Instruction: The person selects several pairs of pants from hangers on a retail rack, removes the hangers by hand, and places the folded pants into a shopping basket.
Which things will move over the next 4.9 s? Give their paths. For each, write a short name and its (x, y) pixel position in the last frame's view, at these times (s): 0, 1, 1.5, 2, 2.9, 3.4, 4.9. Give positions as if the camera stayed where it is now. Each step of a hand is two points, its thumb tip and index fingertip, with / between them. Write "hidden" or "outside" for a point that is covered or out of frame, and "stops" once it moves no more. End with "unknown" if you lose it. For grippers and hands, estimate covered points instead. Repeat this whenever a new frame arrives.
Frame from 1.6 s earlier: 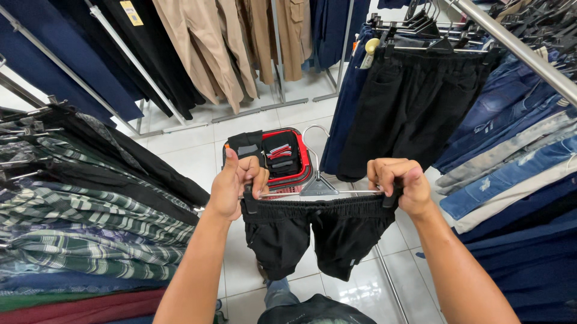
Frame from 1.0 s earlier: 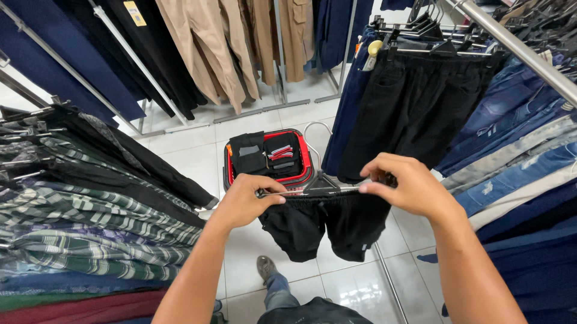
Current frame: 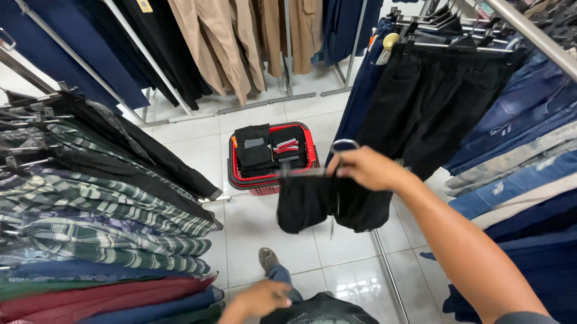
black cargo pants: (332, 200) (319, 162) (321, 126) (310, 113) (396, 94) (431, 93) (402, 134)
metal clip hanger: (339, 169) (348, 127) (339, 115) (337, 95) (438, 59) (466, 59) (471, 71)
right hand: (341, 178)/(331, 180) (341, 133)/(335, 134) (334, 121)/(327, 119) (333, 95)/(327, 89) (510, 62)/(523, 50) (523, 75)/(559, 51) (419, 149)/(415, 149)

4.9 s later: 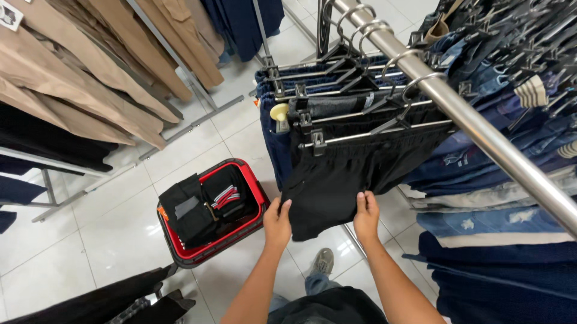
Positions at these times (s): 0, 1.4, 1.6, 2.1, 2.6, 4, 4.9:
black cargo pants: (338, 184) (335, 210) (337, 205) (329, 205) (324, 222) (331, 233) (330, 281)
left hand: (290, 205)/(292, 207) (288, 227)/(291, 225) (286, 229)/(293, 231) (279, 223)/(284, 224) (281, 266)/(279, 253) (281, 301)/(279, 321) outside
right hand: (364, 193)/(359, 192) (364, 235)/(358, 233) (361, 237)/(355, 242) (348, 270)/(334, 252) (344, 277)/(341, 277) (344, 312)/(341, 321) outside

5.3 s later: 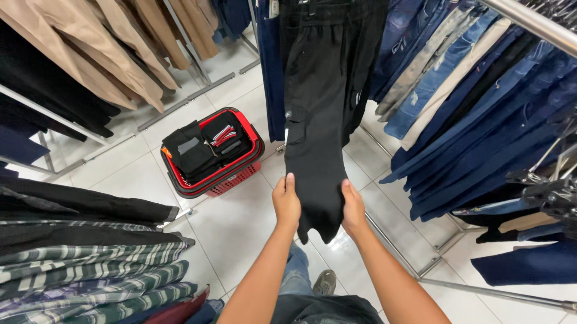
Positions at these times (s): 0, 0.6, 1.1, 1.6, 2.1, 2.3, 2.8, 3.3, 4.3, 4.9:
black cargo pants: (317, 112) (319, 117) (316, 116) (317, 106) (306, 87) (294, 98) (301, 99) (359, 98) (354, 81) (356, 90)
left hand: (290, 181)/(297, 191) (304, 217)/(305, 219) (300, 207)/(302, 208) (293, 206)/(297, 212) (237, 174)/(236, 180) (206, 165)/(203, 169) (223, 166)/(219, 173) (329, 121)/(335, 124) (328, 85)/(322, 96) (326, 116)/(326, 126)
right hand: (341, 185)/(333, 188) (344, 216)/(341, 226) (345, 202)/(340, 209) (333, 202)/(328, 212) (334, 140)/(330, 140) (347, 95)/(361, 85) (341, 106)/(349, 106) (372, 123)/(363, 132) (380, 112)/(370, 124) (380, 125)/(373, 142)

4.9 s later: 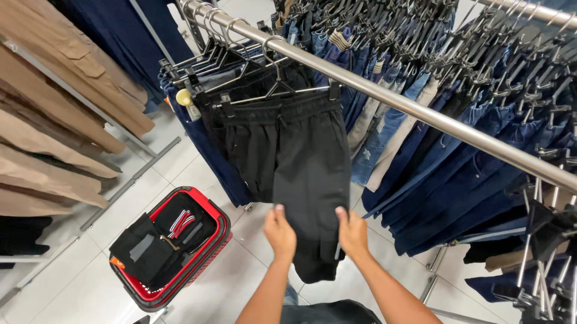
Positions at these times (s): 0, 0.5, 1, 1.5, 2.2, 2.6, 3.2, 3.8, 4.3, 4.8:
black cargo pants: (307, 176) (312, 184) (320, 197) (326, 199) (323, 199) (322, 202) (323, 201) (330, 203) (322, 210) (321, 218)
left hand: (282, 210)/(287, 219) (302, 229)/(299, 227) (302, 252)/(307, 265) (307, 251)/(310, 250) (307, 262)/(311, 264) (308, 261)/(312, 250) (304, 279)/(310, 283) (323, 303)/(325, 313) (311, 312)/outside outside
right hand: (341, 211)/(339, 229) (345, 231)/(344, 229) (354, 251)/(355, 270) (375, 269)/(350, 260) (366, 262)/(367, 280) (352, 306)/(348, 296) (369, 279)/(365, 296) (366, 310)/(369, 305) (370, 306)/outside outside

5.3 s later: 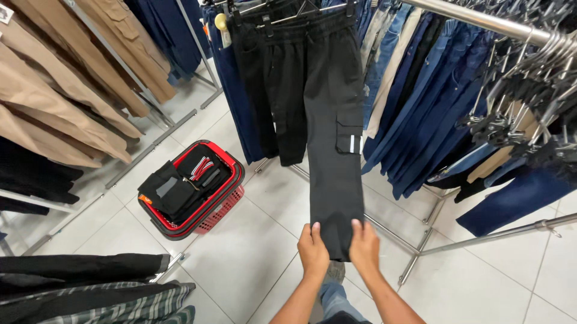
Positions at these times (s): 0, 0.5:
black cargo pants: (329, 121) (321, 109)
left hand: (316, 229)/(316, 245) (321, 201)/(323, 213)
right hand: (357, 224)/(356, 235) (346, 195)/(347, 207)

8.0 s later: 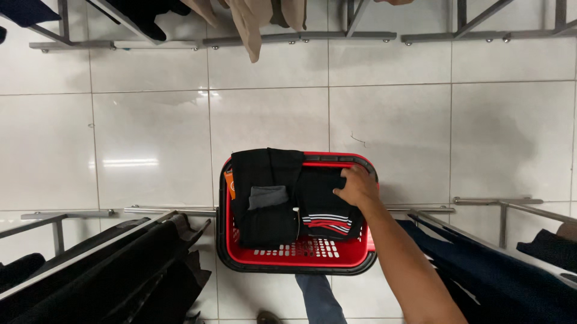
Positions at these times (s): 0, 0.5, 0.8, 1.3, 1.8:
folded black pants with red and white stripes: (326, 202) (333, 266) outside outside outside
right hand: (335, 196)/(343, 182) (344, 287)/(354, 265) outside outside unknown

